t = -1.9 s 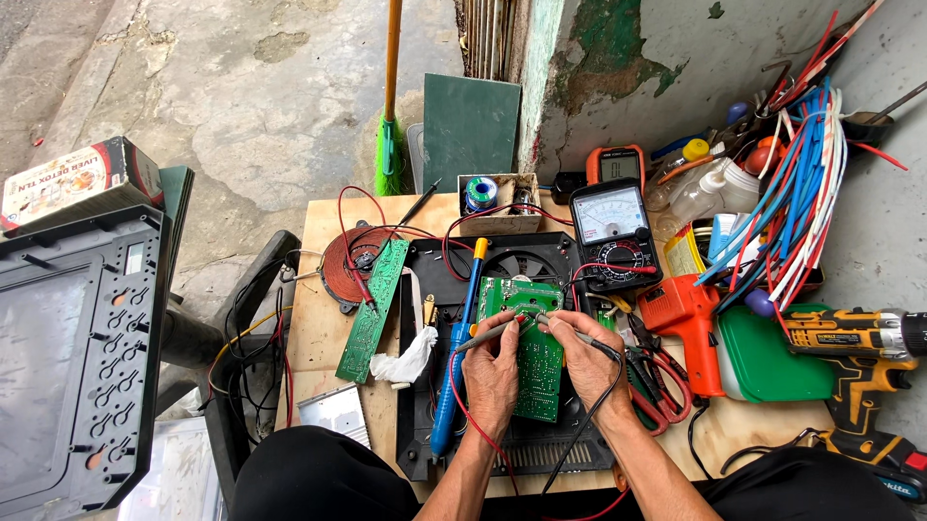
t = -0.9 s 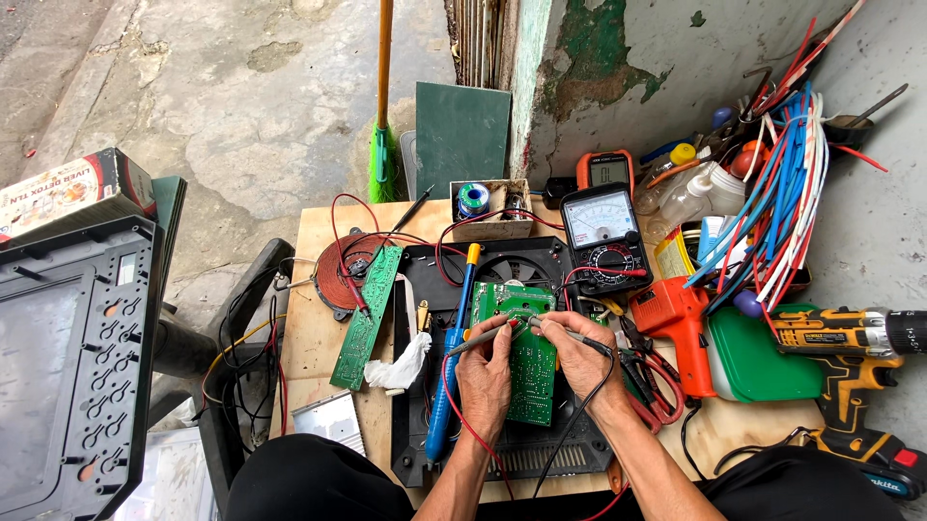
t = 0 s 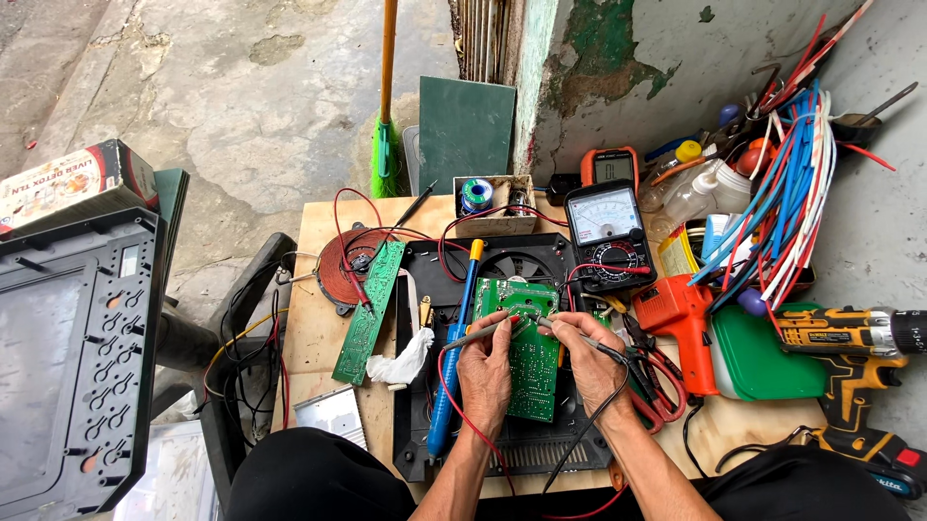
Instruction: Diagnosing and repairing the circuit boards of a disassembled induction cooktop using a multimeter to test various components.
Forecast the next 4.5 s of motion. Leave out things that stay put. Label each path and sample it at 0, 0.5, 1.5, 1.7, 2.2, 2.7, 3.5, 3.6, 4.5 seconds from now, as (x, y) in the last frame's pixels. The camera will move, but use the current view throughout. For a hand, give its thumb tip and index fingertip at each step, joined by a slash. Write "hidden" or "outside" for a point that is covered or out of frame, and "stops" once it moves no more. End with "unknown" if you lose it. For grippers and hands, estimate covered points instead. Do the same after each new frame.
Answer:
red-tipped multimeter probe: (482, 333) (481, 334) (486, 329) (502, 318) (507, 325) (499, 325) stops
black multimeter probe: (584, 339) (582, 341) (585, 341) (609, 335) (629, 300) (637, 320) (589, 350) stops
left hand: (505, 323)/(508, 314) (505, 323)/(509, 316) (509, 321)/(514, 313) (528, 309)/(534, 305) (527, 317)/(537, 314) (519, 315)/(529, 308) stops
right hand: (556, 323)/(548, 320) (551, 325)/(544, 323) (553, 324)/(547, 320) (586, 307)/(575, 304) (637, 276)/(621, 274) (607, 287)/(596, 288) (559, 334)/(559, 331) stops

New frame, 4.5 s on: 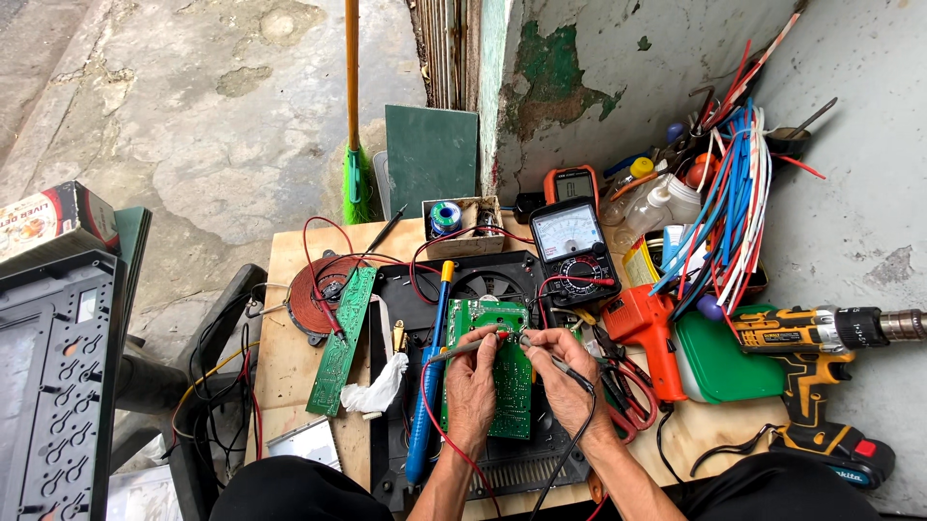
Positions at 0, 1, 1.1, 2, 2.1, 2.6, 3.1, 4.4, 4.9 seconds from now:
red-tipped multimeter probe: (469, 347) (457, 354) (454, 354) (451, 354) (451, 355) (450, 354) (450, 355) stops
black multimeter probe: (559, 363) (555, 359) (551, 360) (548, 362) (547, 361) (546, 362) (546, 362) (544, 350) (543, 349)
left hand: (490, 338)/(498, 329) (473, 342)/(480, 333) (469, 341)/(476, 333) (466, 341)/(475, 333) (466, 343)/(475, 335) (467, 342)/(474, 334) (467, 342)/(474, 334) (475, 345)/(482, 338) (475, 346)/(482, 338)
right hand: (529, 348)/(529, 345) (526, 348)/(528, 339) (523, 350)/(523, 341) (518, 351)/(518, 340) (517, 352)/(517, 341) (517, 352)/(518, 343) (518, 352)/(518, 342) (512, 341)/(512, 335) (511, 342)/(513, 336)

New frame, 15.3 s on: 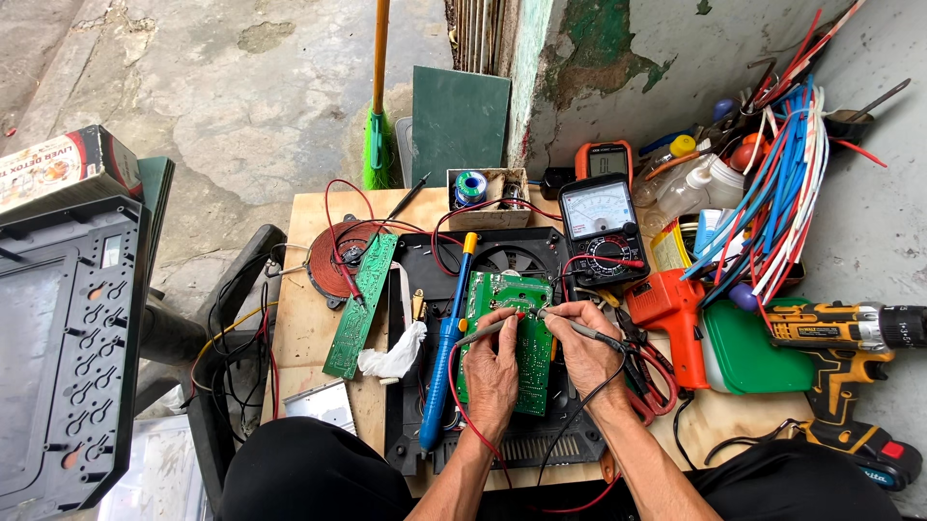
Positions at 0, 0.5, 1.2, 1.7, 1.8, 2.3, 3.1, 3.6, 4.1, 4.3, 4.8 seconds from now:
red-tipped multimeter probe: (487, 331) (488, 330) (489, 331) (490, 330) (489, 329) (490, 330) (464, 325) (437, 331) (451, 315) (458, 320) (468, 316)
black multimeter probe: (584, 330) (582, 327) (582, 326) (583, 326) (583, 325) (583, 326) (605, 316) (584, 325) (582, 347) (559, 343) (571, 312)
left hand: (510, 320)/(518, 316) (510, 321)/(517, 315) (510, 321)/(519, 315) (510, 320)/(519, 314) (510, 320)/(518, 314) (510, 320)/(519, 314) (459, 313)/(466, 294) (451, 318)/(451, 302) (465, 328)/(445, 299) (472, 331)/(468, 313) (480, 329)/(480, 316)
right hand: (547, 318)/(550, 316) (546, 316)/(548, 316) (548, 318)/(549, 317) (548, 317)/(550, 318) (548, 317)/(550, 318) (547, 316)/(549, 318) (581, 305)/(574, 302) (561, 321)/(563, 320) (557, 330)/(555, 337) (561, 356)/(570, 370) (546, 352)/(556, 391)

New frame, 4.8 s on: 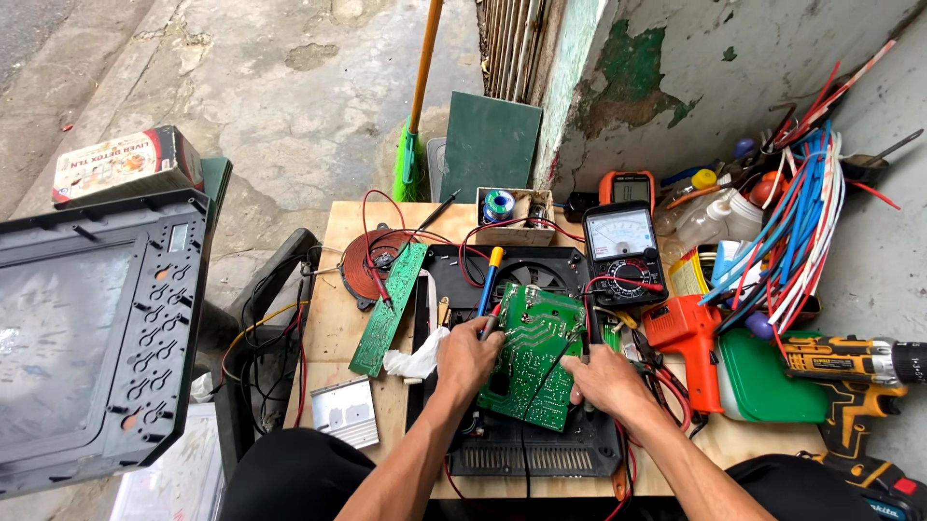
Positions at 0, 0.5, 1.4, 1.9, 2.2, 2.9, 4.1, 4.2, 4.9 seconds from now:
main circuit board, green and tan: (533, 356) (538, 315) (533, 311) (532, 306) (528, 310) (531, 308) (542, 307) (543, 306) (560, 304)
red-tipped multimeter probe: (490, 326) (464, 316) (446, 308) (446, 308) (451, 315) (453, 315) (468, 328) (470, 327) (463, 318)
black multimeter probe: (591, 327) (624, 348) (647, 353) (630, 351) (604, 362) (594, 373) (593, 393) (600, 383) (630, 368)
left hand: (501, 338)/(501, 327) (487, 322)/(489, 308) (469, 316)/(477, 311) (466, 319)/(473, 312) (462, 327)/(477, 317) (480, 319)/(484, 323) (502, 335)/(503, 318) (494, 331)/(505, 322) (488, 328)/(500, 303)
right hand: (564, 364)/(572, 402) (581, 329)/(585, 321) (594, 332)/(575, 320) (586, 332)/(573, 314) (568, 334)/(551, 307) (559, 335)/(546, 310) (557, 336)/(544, 314) (564, 332)/(556, 303) (594, 351)/(617, 313)

